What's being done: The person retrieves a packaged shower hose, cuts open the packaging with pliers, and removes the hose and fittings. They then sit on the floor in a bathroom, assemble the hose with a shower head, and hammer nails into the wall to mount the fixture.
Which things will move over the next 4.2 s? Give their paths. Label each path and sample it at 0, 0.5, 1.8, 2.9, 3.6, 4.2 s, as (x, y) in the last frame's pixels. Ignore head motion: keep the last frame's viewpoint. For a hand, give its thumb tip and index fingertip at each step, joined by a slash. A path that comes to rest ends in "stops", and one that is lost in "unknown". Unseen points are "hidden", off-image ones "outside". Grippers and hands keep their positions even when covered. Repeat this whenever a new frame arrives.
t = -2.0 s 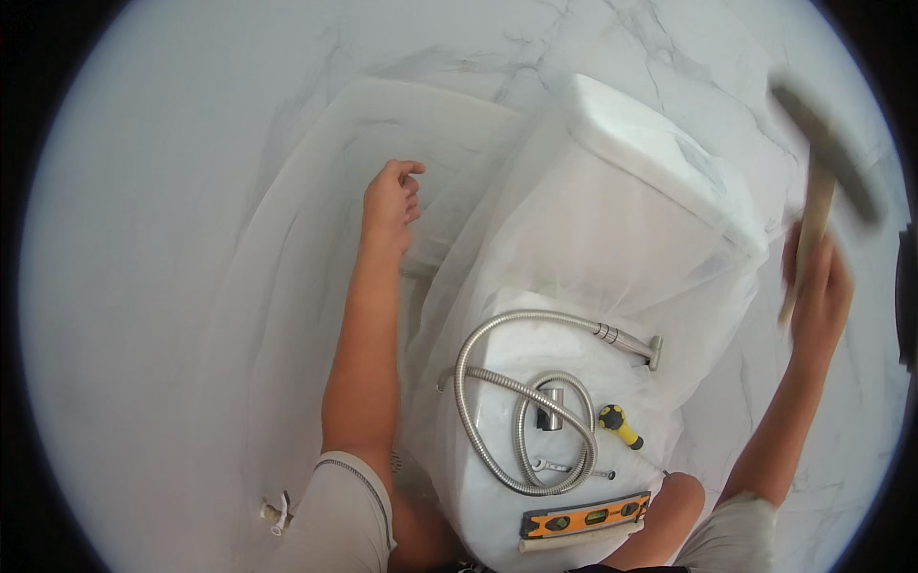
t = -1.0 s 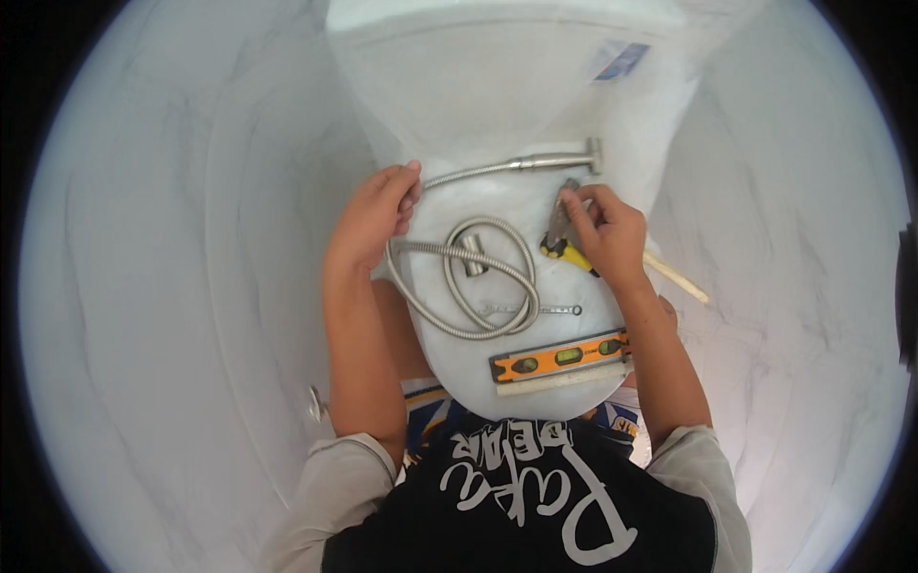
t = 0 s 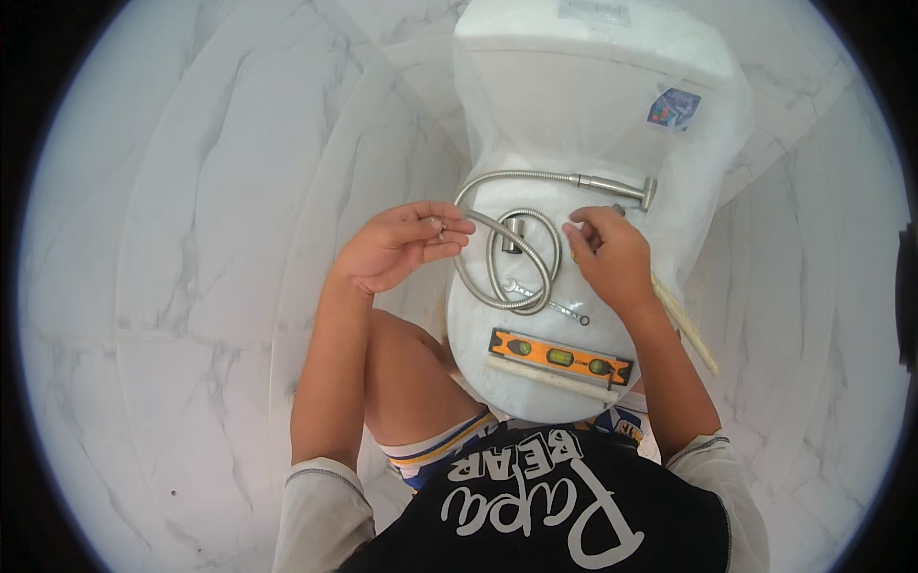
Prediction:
chrome and black sprayer holder: (512, 235) (512, 235) (512, 240) (599, 246) (611, 222) (609, 227)
small silver screw: (442, 228) (567, 196) (589, 247) (602, 224) (609, 212) (602, 215)
left hand: (436, 224)/(458, 212) (569, 187)/(583, 181) (524, 241)/(509, 224) (606, 218)/(605, 260) (608, 196)/(622, 231) (598, 212)/(614, 226)
right hand: (571, 227)/(576, 221) (574, 209)/(577, 192) (593, 262)/(601, 253) (630, 242)/(620, 224) (623, 215)/(625, 209) (615, 214)/(614, 213)

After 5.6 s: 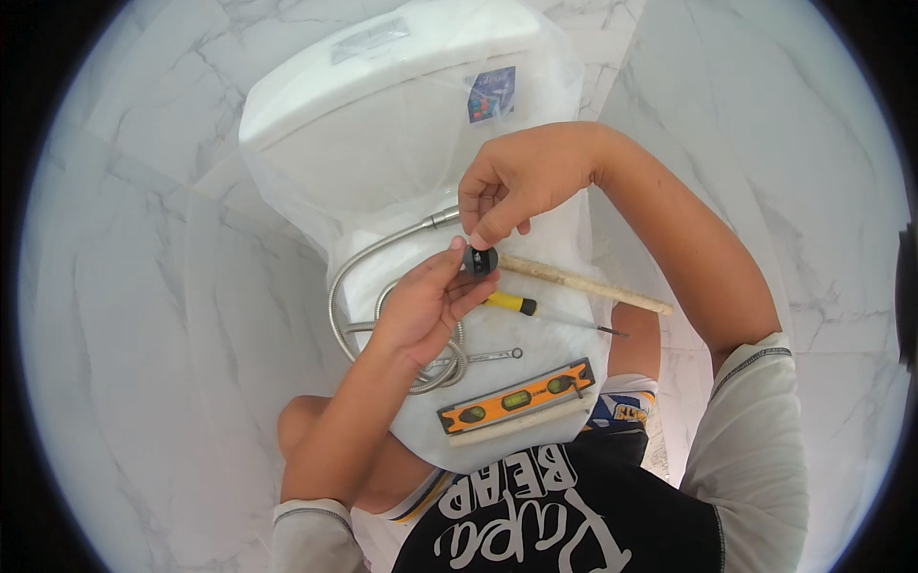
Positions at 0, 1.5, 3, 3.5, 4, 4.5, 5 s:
chrome and black sprayer holder: (479, 261) (484, 253) (514, 264) (513, 254) (503, 241) (524, 263) (529, 264)
small silver screw: (475, 249) hidden hidden (506, 246) (496, 233) (517, 259) (521, 261)
small silver screw: hidden hidden hidden hidden (541, 249) (531, 272) (537, 271)
left hand: (456, 243)/(482, 251) (459, 243)/(486, 259) (512, 264)/(522, 263) (507, 258)/(519, 258) (494, 249)/(508, 237) (524, 281)/(522, 244) (530, 283)/(527, 249)
right hand: (482, 251)/(490, 237) (488, 244)/(492, 242) (519, 253)/(524, 241) (515, 229)/(528, 229) (553, 259)/(542, 243) (535, 279)/(535, 274) (543, 277)/(545, 266)

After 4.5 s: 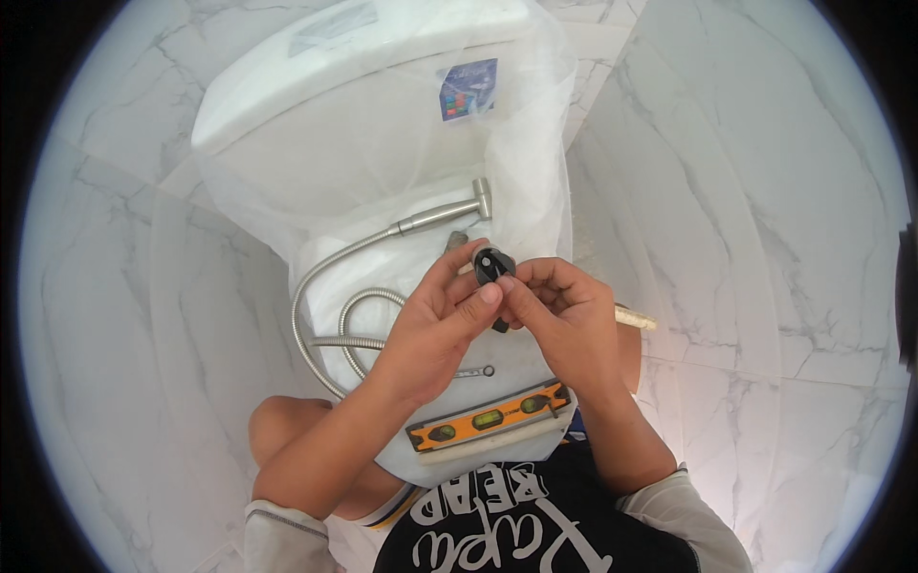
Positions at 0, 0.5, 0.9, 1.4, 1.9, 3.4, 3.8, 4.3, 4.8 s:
chrome and black sprayer holder: (492, 266) (498, 268) (499, 274) (505, 281) (505, 281) (507, 278) (505, 280) (493, 277) (524, 305)
yellow and black screwdriver: (501, 325) (501, 325) hidden hidden hidden hidden hidden (562, 333) (800, 355)
small silver screw: (485, 262) (489, 264) (491, 270) (500, 276) (498, 278) (495, 275) (499, 275) (485, 270) (518, 300)
small silver screw: (499, 276) (506, 276) (503, 283) (512, 287) (511, 286) (512, 288) (510, 287) (499, 283) (529, 312)
left hand: (491, 288)/(491, 245) (497, 290)/(496, 251) (497, 295)/(493, 253) (507, 304)/(498, 257) (504, 304)/(498, 258) (499, 293)/(502, 265) (495, 293)/(506, 269) (480, 290)/(493, 260) (517, 331)/(516, 291)
right hand: (503, 285)/(504, 278) (512, 282)/(515, 269) (511, 295)/(517, 274) (518, 298)/(522, 278) (513, 308)/(522, 287) (525, 309)/(528, 286) (550, 309)/(552, 293) (574, 352)/(579, 329) (772, 423)/(818, 283)

